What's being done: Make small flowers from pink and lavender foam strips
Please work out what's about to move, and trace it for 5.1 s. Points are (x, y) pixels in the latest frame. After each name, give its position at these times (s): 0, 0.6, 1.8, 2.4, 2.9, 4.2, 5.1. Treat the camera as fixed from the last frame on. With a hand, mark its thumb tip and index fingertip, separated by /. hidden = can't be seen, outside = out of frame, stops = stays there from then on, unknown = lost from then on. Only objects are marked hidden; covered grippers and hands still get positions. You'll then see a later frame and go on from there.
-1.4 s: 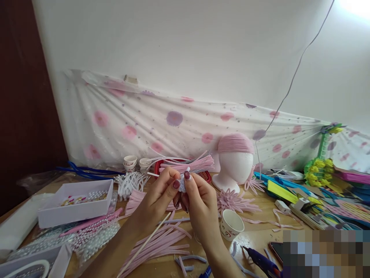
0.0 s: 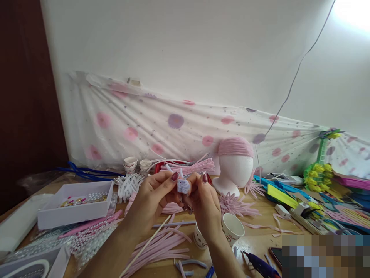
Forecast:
small lavender pipe-cleaner flower: (183, 186) (180, 184) outside outside outside outside outside
left hand: (182, 177)/(183, 184) (180, 177)/(180, 179) outside outside unknown
right hand: (202, 175)/(189, 200) (185, 182)/(184, 199) outside outside outside outside outside

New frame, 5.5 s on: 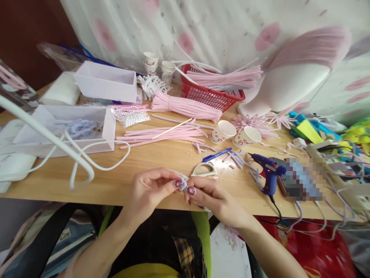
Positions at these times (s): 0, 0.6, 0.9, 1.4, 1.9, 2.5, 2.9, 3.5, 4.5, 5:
small lavender pipe-cleaner flower: (183, 185) (183, 182) (179, 185) (181, 186) (182, 190) (181, 181) (181, 185) (188, 179) (184, 184) (189, 189)
left hand: (184, 182)/(183, 182) (181, 184)/(185, 180) (178, 186)/(183, 185) (173, 190)/(184, 186) (176, 188)/(180, 189) (180, 177)/(180, 183) (179, 181)/(180, 183) (177, 172)/(179, 182) (181, 180)/(176, 199) (183, 180)/(183, 205)
right hand: (188, 188)/(187, 201) (187, 186)/(185, 196) (191, 183)/(186, 188) (187, 189)/(184, 189) (185, 192)/(182, 192) (187, 184)/(183, 186) (188, 183)/(179, 188) (194, 181)/(190, 188) (196, 189)/(189, 198) (196, 190)/(190, 205)

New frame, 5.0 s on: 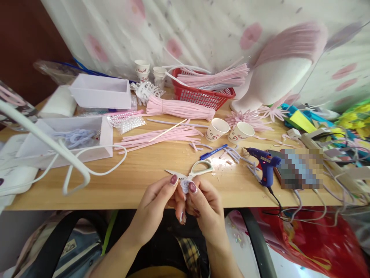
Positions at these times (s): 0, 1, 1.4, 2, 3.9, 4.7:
small lavender pipe-cleaner flower: (185, 185) (180, 180) (180, 181) (178, 177) (161, 165) (176, 180)
white-handled scissors: (193, 175) (193, 175) (193, 175) (193, 175) (206, 192) (191, 194)
left hand: (178, 178)/(181, 201) (177, 172)/(181, 192) (181, 174)/(179, 193) (170, 170)/(178, 174) (160, 166)/(161, 164) (174, 180)/(174, 176)
right hand: (191, 185)/(187, 201) (189, 172)/(184, 194) (185, 175)/(185, 195) (197, 169)/(180, 189) (213, 233)/(198, 184) (182, 222)/(188, 182)

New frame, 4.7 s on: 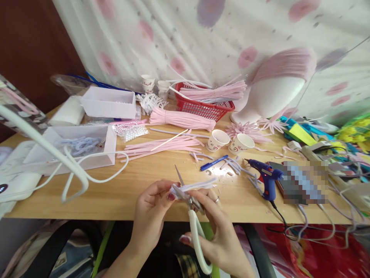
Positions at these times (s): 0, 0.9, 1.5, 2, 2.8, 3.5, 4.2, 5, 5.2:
small lavender pipe-cleaner flower: (176, 192) (184, 186) (173, 169) (160, 172) hidden hidden hidden hidden hidden
white-handled scissors: (191, 207) (193, 196) (200, 174) (188, 178) (187, 181) stops
short lavender pipe-cleaner offcut: hidden hidden (194, 209) hidden hidden hidden hidden (173, 277) (250, 209)
left hand: (175, 192)/(174, 188) (179, 191)/(185, 197) (169, 170)/(172, 173) (159, 170)/(159, 178) (171, 183)/(169, 185) (177, 191)/(176, 195) (174, 191)/(174, 196) stops
right hand: (182, 238)/(188, 194) (190, 201)/(187, 190) (197, 172)/(196, 168) (192, 187)/(185, 172) unknown

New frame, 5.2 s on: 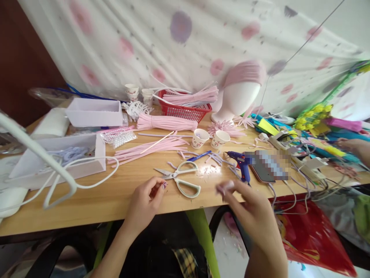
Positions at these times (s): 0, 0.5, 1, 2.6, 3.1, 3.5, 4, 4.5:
wooden skewer: (157, 142) (157, 142) (157, 142) (157, 142) (157, 142) (159, 131) (173, 140) (186, 165)
long lavender pipe cleaner: (165, 136) (165, 136) (165, 136) (159, 125) (179, 123) (199, 129) (182, 132) (168, 145)
left hand: (165, 185)/(166, 189) (164, 182)/(165, 190) (164, 183)/(166, 192) (161, 185)/(165, 193) (154, 174)/(141, 186) (138, 132)/(144, 135) (150, 133)/(157, 135) (168, 157)/(165, 156)

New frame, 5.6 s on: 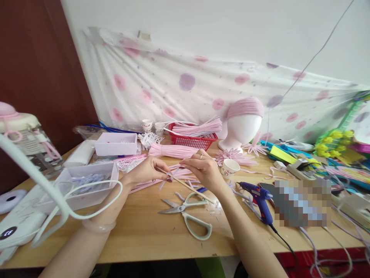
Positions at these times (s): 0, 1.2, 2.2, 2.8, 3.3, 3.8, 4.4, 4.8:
wooden skewer: (186, 185) (187, 164) (183, 158) (181, 164) (184, 158) (187, 157) (178, 156) (179, 159)
long lavender pipe cleaner: (173, 173) (175, 163) (174, 159) (172, 165) (176, 160) (175, 155) (177, 156) (177, 159)
left hand: (172, 180)/(171, 176) (169, 167)/(172, 161) (167, 158)/(169, 156) (165, 166)/(167, 165) (171, 164)/(169, 160) (165, 149)/(165, 152) (174, 161)/(167, 169) (182, 166)/(174, 173)
right hand: (184, 163)/(179, 165) (187, 166)/(185, 171) (185, 168)/(184, 175) (187, 164)/(192, 175) (185, 155)/(186, 174) (188, 156)/(187, 167) (187, 154)/(187, 168) (185, 155)/(186, 168)

